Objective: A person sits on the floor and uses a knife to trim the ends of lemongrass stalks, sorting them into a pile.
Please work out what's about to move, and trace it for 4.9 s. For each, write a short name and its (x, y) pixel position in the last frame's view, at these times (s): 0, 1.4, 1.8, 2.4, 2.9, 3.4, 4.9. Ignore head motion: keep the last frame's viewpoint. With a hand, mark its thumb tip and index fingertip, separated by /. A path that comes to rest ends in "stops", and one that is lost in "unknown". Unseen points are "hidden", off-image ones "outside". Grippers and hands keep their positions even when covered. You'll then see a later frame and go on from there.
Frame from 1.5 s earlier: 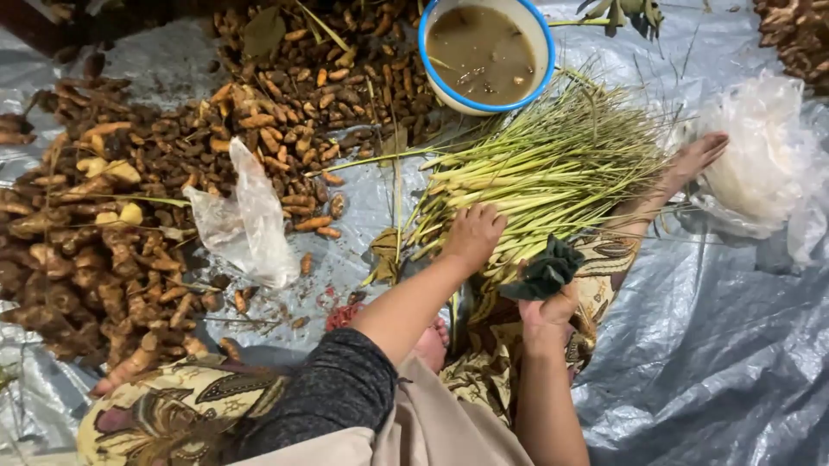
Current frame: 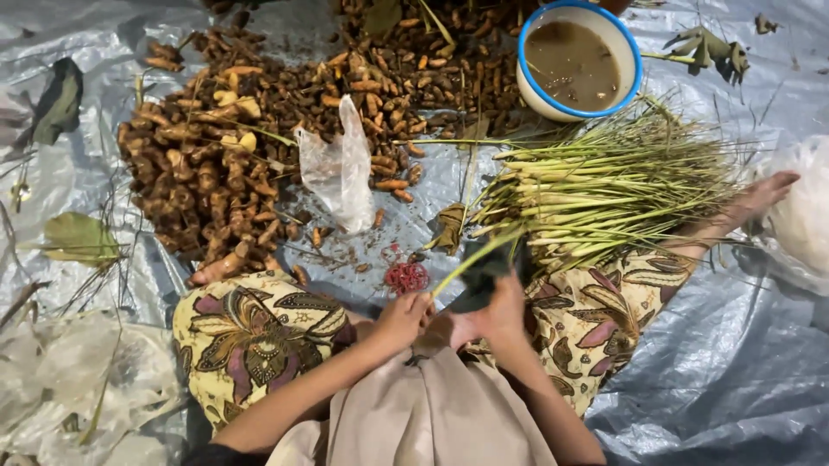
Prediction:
dark green cloth: (484, 269) (486, 234) (511, 246) (505, 237) (504, 235) (506, 237) (489, 249)
small clear plastic bag: (339, 168) (461, 194) (481, 193) (478, 182) (480, 179) (481, 182) (450, 200)
lemongrass stalk: (474, 259) (500, 195) (527, 212) (521, 204) (523, 203) (525, 207) (505, 213)
left hand: (427, 295)/(432, 316) (420, 223)/(431, 204) (395, 210)/(392, 200) (402, 200)/(407, 187) (399, 174)/(395, 164) (386, 155)/(384, 153) (408, 302)/(400, 294)
right hand: (490, 270)/(490, 250) (483, 227)/(489, 221) (514, 231)/(518, 227) (509, 223)/(512, 219) (510, 224)/(512, 219) (512, 229)/(514, 218) (494, 239)/(492, 226)

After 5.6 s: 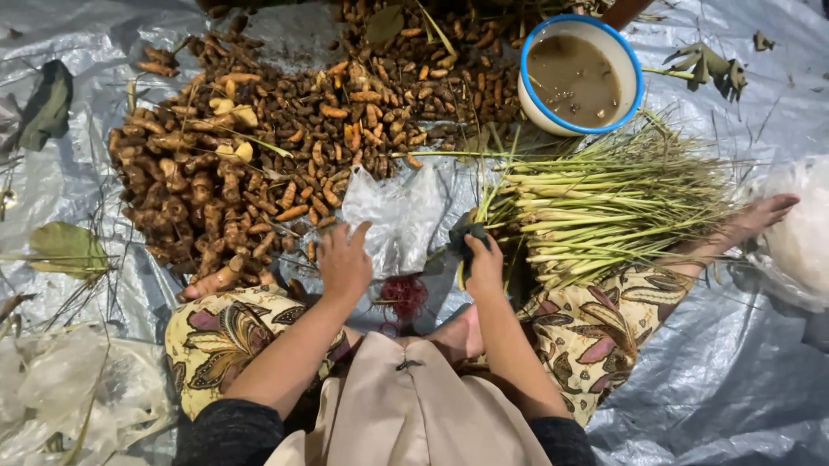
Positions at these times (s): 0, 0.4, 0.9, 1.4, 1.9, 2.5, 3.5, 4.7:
dark green cloth: (468, 238) (469, 255) (408, 265) (426, 259) (431, 260) (429, 280) (455, 256) (437, 261)
lemongrass stalk: (482, 214) (488, 219) (441, 219) (456, 225) (449, 233) (449, 239) (441, 268) (437, 264)
left hand: (359, 252)/(369, 222) (399, 273)/(421, 241) (398, 293)/(393, 300) (405, 313)/(406, 309) (393, 314)/(401, 329) (406, 307)/(404, 330) (398, 299)/(400, 321) (401, 313)/(397, 338)
right hand: (466, 234)/(473, 228) (483, 245)/(481, 247) (405, 267)/(410, 253) (425, 251)/(431, 244) (424, 249)/(428, 246) (437, 266)/(438, 255) (464, 243)/(460, 242) (422, 242)/(422, 246)

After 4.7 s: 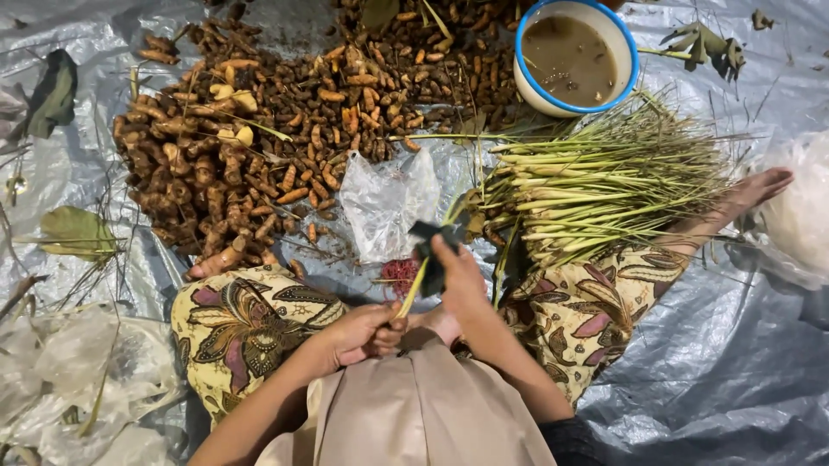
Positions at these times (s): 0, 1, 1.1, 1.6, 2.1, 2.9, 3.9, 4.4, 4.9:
dark green cloth: (435, 249) (452, 225) (448, 222) (467, 195) (582, 182) (508, 249) (497, 262) (497, 265) (553, 232)
lemongrass stalk: (434, 249) (434, 254) (431, 252) (426, 247) (381, 224) (380, 179) stops
left hand: (401, 299)/(397, 324) (387, 309)/(385, 337) (384, 308)/(381, 335) (368, 316)/(366, 344) (363, 284)/(366, 304) (267, 156)/(261, 160) (236, 137)/(229, 126) (228, 154)/(213, 133) (357, 269)/(355, 254)
right hand: (420, 229)/(420, 235) (455, 208)/(454, 215) (451, 205)/(452, 212) (484, 171)/(481, 180) (616, 169)/(603, 173) (530, 238)/(522, 237) (517, 254)/(498, 244) (520, 255)/(509, 254) (551, 226)/(557, 226)

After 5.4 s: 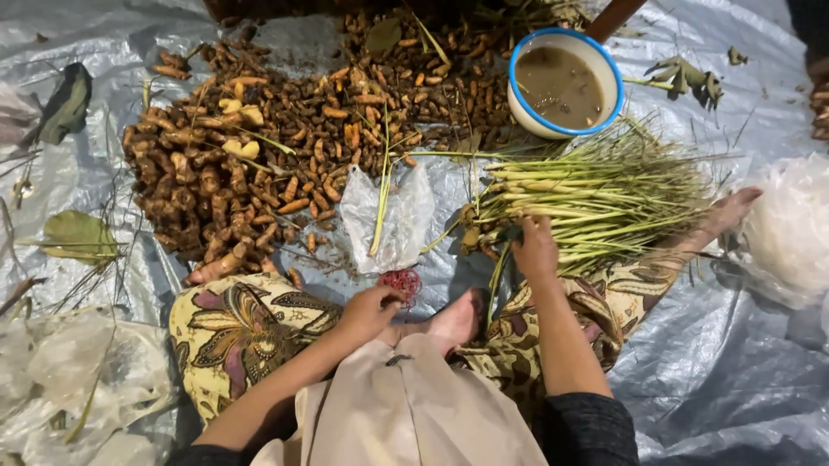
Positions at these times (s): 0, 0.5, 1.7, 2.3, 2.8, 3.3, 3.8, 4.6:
dark green cloth: (508, 284) (456, 323) (461, 285) (414, 287) (483, 264) (427, 296) (479, 259) (464, 272)
lemongrass stalk: hidden (517, 268) (467, 275) (470, 208) (474, 264) (477, 239) (464, 264) (467, 266)
left hand: (398, 306)/(402, 300) (436, 304)/(447, 314) (406, 305)/(408, 338) (395, 294)/(399, 304) (409, 328)/(403, 328) (401, 297)/(400, 324) (396, 309)/(393, 325) (400, 328)/(399, 318)
right hand: (517, 243)/(522, 227) (448, 319)/(453, 310) (482, 249)/(455, 260) (405, 286)/(407, 291) (485, 249)/(480, 247) (416, 274)/(417, 280) (484, 241)/(468, 247) (468, 258)/(458, 259)

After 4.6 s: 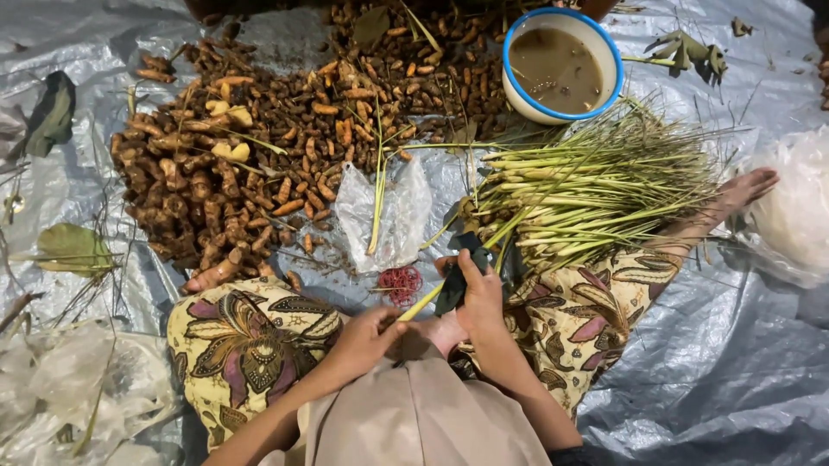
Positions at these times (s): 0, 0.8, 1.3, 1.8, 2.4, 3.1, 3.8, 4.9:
dark green cloth: (464, 269) (478, 269) (418, 288) (464, 273) (432, 284) (552, 225) (508, 259) (438, 281)
lemongrass stalk: (466, 263) (470, 270) (477, 238) (469, 267) (476, 221) (408, 268) (368, 193) (369, 199)
left hand: (402, 329)/(401, 319) (401, 325)/(401, 348) (403, 318)/(399, 326) (404, 324)/(408, 354) (405, 316)/(405, 336) (346, 339)/(351, 351) (369, 252)/(360, 253) (410, 304)/(414, 297)
right hand: (466, 255)/(457, 257) (478, 251)/(473, 256) (404, 297)/(405, 305) (471, 255)/(460, 259) (430, 275)/(418, 285) (550, 215)/(540, 218) (513, 248)/(508, 252) (435, 294)/(454, 256)

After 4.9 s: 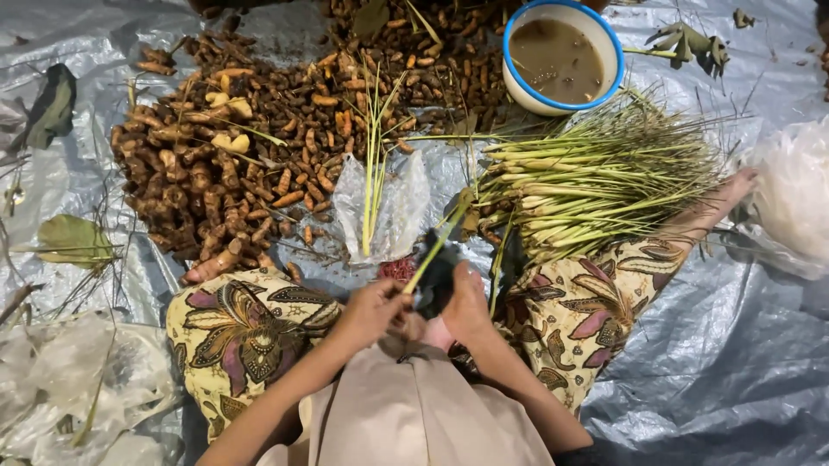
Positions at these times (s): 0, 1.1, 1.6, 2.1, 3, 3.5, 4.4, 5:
dark green cloth: (437, 276) (414, 297) (483, 266) (414, 302) (415, 302) (485, 270) (499, 253) (556, 246)
lemongrass stalk: (440, 239) (465, 243) (465, 273) (453, 235) (470, 243) (466, 279) (460, 275) (370, 203)
left hand: (407, 298)/(412, 292) (397, 295)/(405, 312) (413, 315)/(413, 318) (398, 299)/(399, 326) (398, 290)/(404, 321) (411, 318)/(412, 336) (387, 334)/(382, 361) (357, 253)/(367, 276)
right hand: (433, 288)/(452, 250) (410, 287)/(414, 287) (491, 245)/(490, 250) (410, 286)/(414, 292) (412, 287)/(414, 295) (494, 251)/(493, 257) (508, 231)/(502, 236) (558, 231)/(582, 239)

